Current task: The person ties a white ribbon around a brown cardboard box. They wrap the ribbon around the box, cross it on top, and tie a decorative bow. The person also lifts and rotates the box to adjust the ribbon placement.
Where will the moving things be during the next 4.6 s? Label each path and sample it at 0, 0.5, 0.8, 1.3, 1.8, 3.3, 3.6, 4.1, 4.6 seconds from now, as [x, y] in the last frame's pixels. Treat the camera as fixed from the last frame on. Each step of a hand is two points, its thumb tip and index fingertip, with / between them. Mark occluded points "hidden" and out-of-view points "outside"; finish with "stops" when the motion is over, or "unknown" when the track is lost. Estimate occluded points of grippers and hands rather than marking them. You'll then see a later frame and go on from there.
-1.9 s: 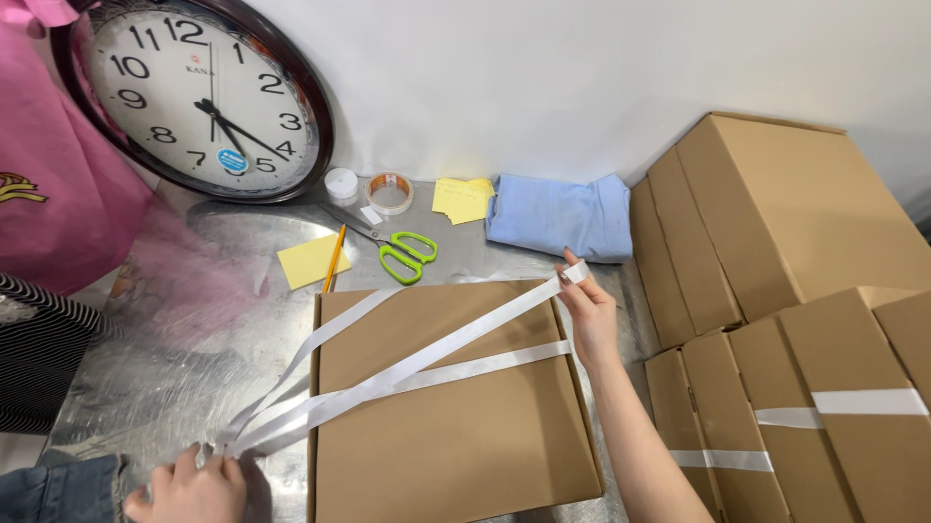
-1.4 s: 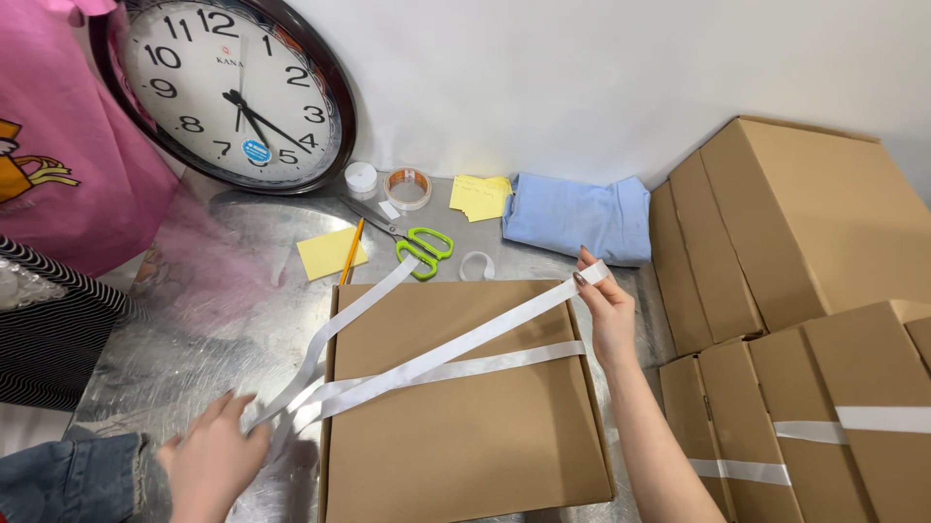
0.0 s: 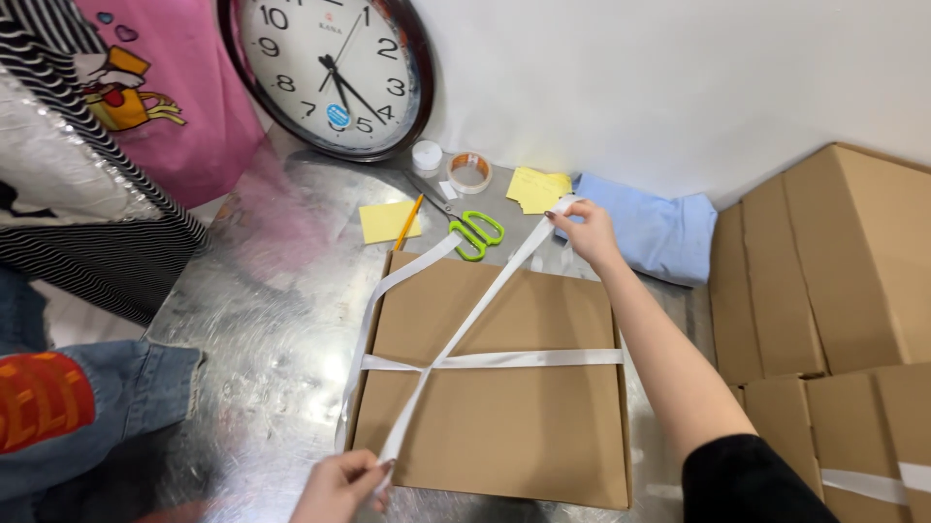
white ribbon: [431, 366] [444, 377] [448, 379] [460, 385] [485, 400] [506, 350] [505, 346] [503, 348] [505, 356]
right hand: [550, 214]/[555, 222] [489, 199]/[494, 184] [510, 324]/[522, 339] [461, 494]/[477, 507] [530, 517]/[526, 518] outside outside outside outside

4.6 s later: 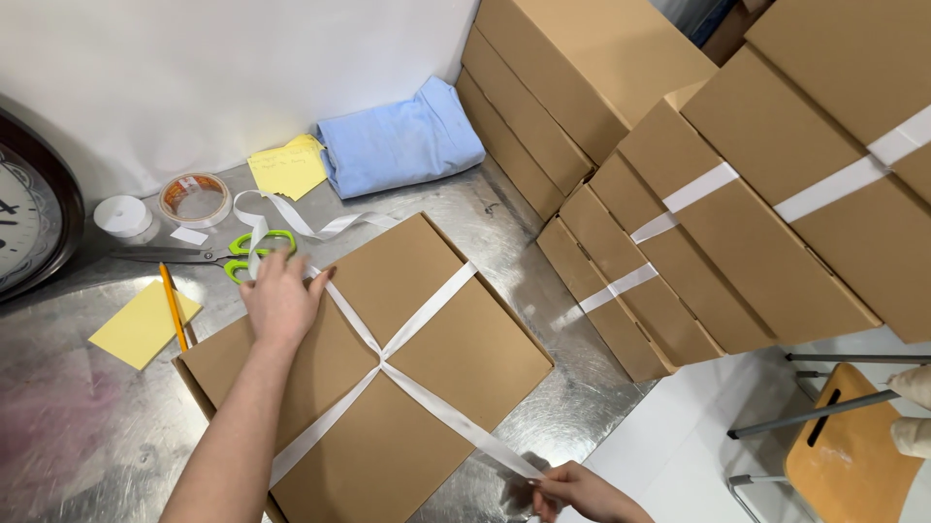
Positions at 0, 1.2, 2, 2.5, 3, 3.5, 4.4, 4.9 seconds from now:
white ribbon: [383, 360] [386, 355] [394, 359] [399, 364] [395, 356] [393, 355] [394, 349] [394, 329]
left hand: [329, 272]/[304, 262] [312, 265]/[286, 246] [305, 277]/[305, 303] [311, 282]/[306, 312] [310, 273]/[298, 312] [310, 271]/[293, 306] stops
right hand: [530, 482]/[535, 514] [479, 464]/[485, 452] [479, 465]/[473, 479] [474, 471]/[464, 480] [468, 468]/[471, 484] [472, 466]/[472, 475] [476, 463]/[480, 474] [500, 444]/[493, 457]

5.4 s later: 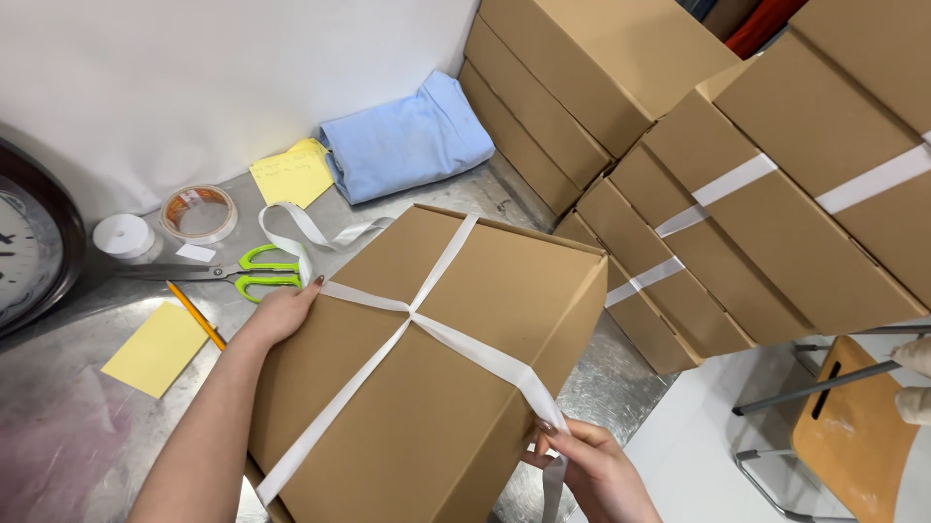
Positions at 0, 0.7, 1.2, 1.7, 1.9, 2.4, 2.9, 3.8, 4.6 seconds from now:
brown cardboard box: [422, 363] [414, 368] [391, 400] [390, 386] [383, 379] [355, 335] [304, 275] [296, 273] [311, 309]
white ribbon: [412, 312] [405, 315] [368, 371] [374, 363] [369, 357] [395, 357] [349, 301] stops
left hand: [320, 277]/[313, 317] [234, 369]/[243, 312] outside/[215, 504] outside/[215, 472] outside/[202, 473] [269, 503]/[126, 413] [218, 450]/[66, 375] [229, 427]/[112, 381] [250, 483]/[94, 450]
right hand: [546, 429]/[544, 458] [543, 421]/[532, 445] [527, 427]/[511, 453] [508, 417]/[496, 440] [501, 414]/[487, 442] [422, 411]/[409, 433] [470, 304]/[491, 210] [435, 217]/[434, 155] [473, 215]/[466, 165]

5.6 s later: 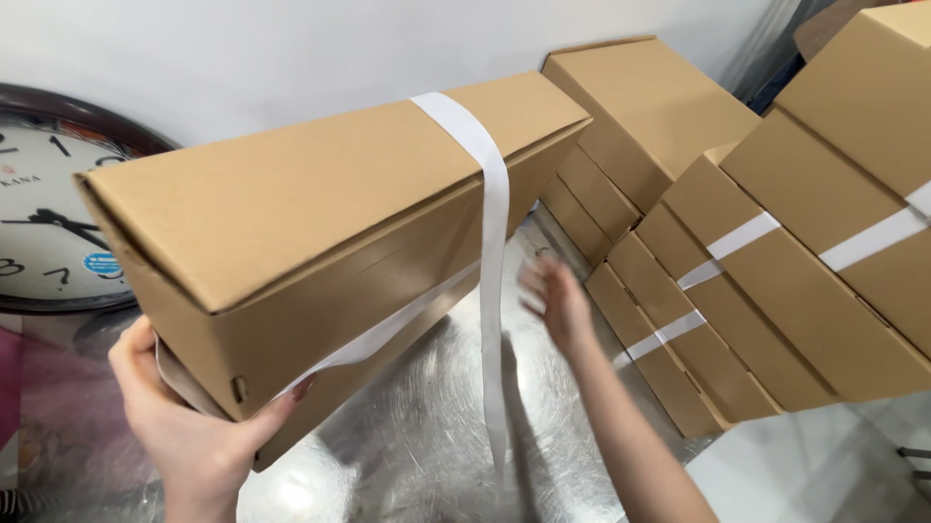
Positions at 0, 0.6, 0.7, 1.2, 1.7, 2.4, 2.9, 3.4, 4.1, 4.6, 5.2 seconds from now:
brown cardboard box: [356, 247] [320, 214] [329, 216] [322, 222] [380, 305] [419, 357] [424, 367] stops
white ribbon: [495, 232] [495, 232] [495, 232] [432, 271] [442, 281] [428, 327] [432, 340] [443, 343] [445, 352] [434, 343] [433, 342]
left hand: [298, 384]/[164, 319] [232, 417]/[81, 360] [215, 420]/[75, 372] [245, 385]/[127, 310] [303, 357]/[261, 351] [330, 384]/[332, 377] [357, 414]/[313, 424] [464, 424]/[475, 384] [435, 381]/[455, 392] [433, 355]/[458, 362] [439, 346]/[464, 345]
right hand: [559, 263]/[533, 255] [431, 322]/[419, 301] [428, 325]/[407, 317] [484, 366]/[453, 429] [508, 447]/[543, 504] [452, 408]/[493, 459] [453, 409]/[495, 457] [471, 401]/[509, 454] [506, 428]/[510, 478] [581, 342]/[567, 345] [550, 289]/[539, 284]

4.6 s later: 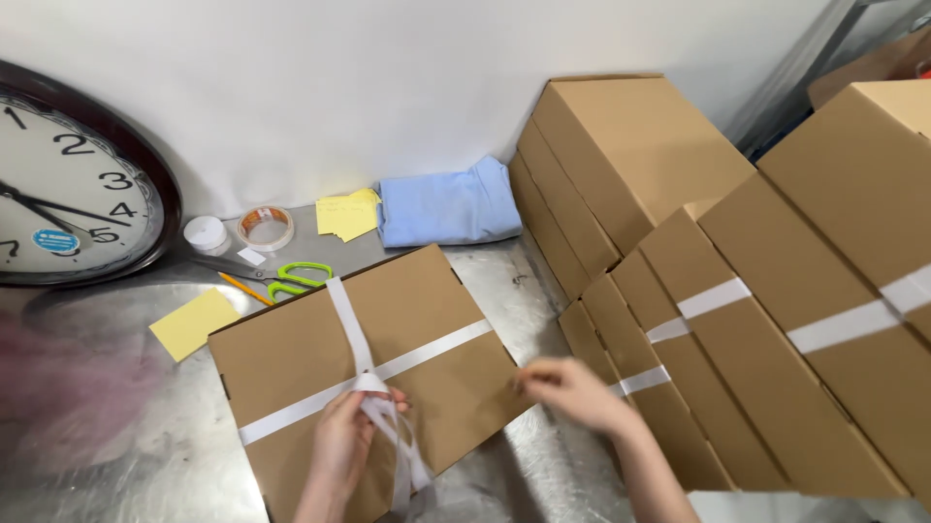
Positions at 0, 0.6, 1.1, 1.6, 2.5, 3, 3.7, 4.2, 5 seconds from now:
white ribbon: [368, 378] [377, 371] [385, 372] [398, 368] [401, 363] [408, 362] [385, 395] [395, 384] [391, 375]
left hand: [364, 392]/[389, 401] [375, 380]/[402, 381] [380, 382]/[403, 390] [405, 380]/[423, 397] [418, 386]/[438, 393] [418, 369]/[443, 370] [388, 391]/[397, 375] [394, 431]/[393, 421] [460, 438]/[482, 462]
right hand: [520, 389]/[506, 391] [507, 324]/[496, 318] [507, 320]/[496, 312] [508, 322]/[500, 317] [496, 312]/[490, 311] [454, 394]/[450, 392] [469, 313]/[472, 325] [400, 281]/[408, 290] [230, 290]/[235, 302]

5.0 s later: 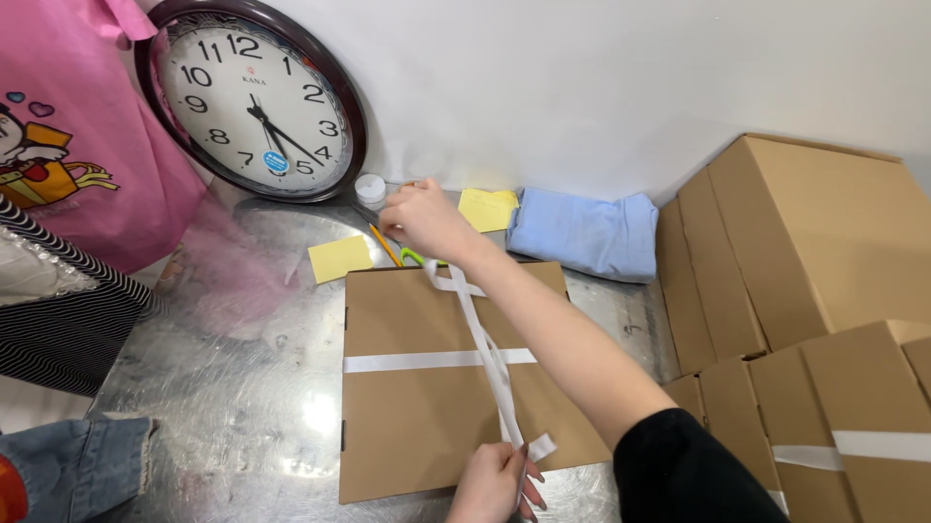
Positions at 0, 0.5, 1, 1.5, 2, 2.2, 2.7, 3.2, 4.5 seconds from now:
white ribbon: [489, 357] [497, 358] [493, 360] [493, 366] [476, 368] [471, 366] [463, 366] [468, 367] [485, 365]
left hand: [524, 447]/[536, 480] [531, 455]/[542, 487] [527, 468]/[540, 505] [522, 475]/[536, 510] [515, 483]/[529, 512] [508, 484]/[522, 511] [504, 487]/[513, 513] [508, 483]/[515, 514] [502, 389]/[478, 414]
right hand: [395, 228]/[394, 239] [500, 330]/[521, 340] [493, 324]/[500, 330] [497, 287]/[506, 300] [456, 275]/[462, 281] [449, 274]/[453, 279] [426, 268]/[423, 277] [424, 295]/[430, 288] [483, 372]/[489, 383]

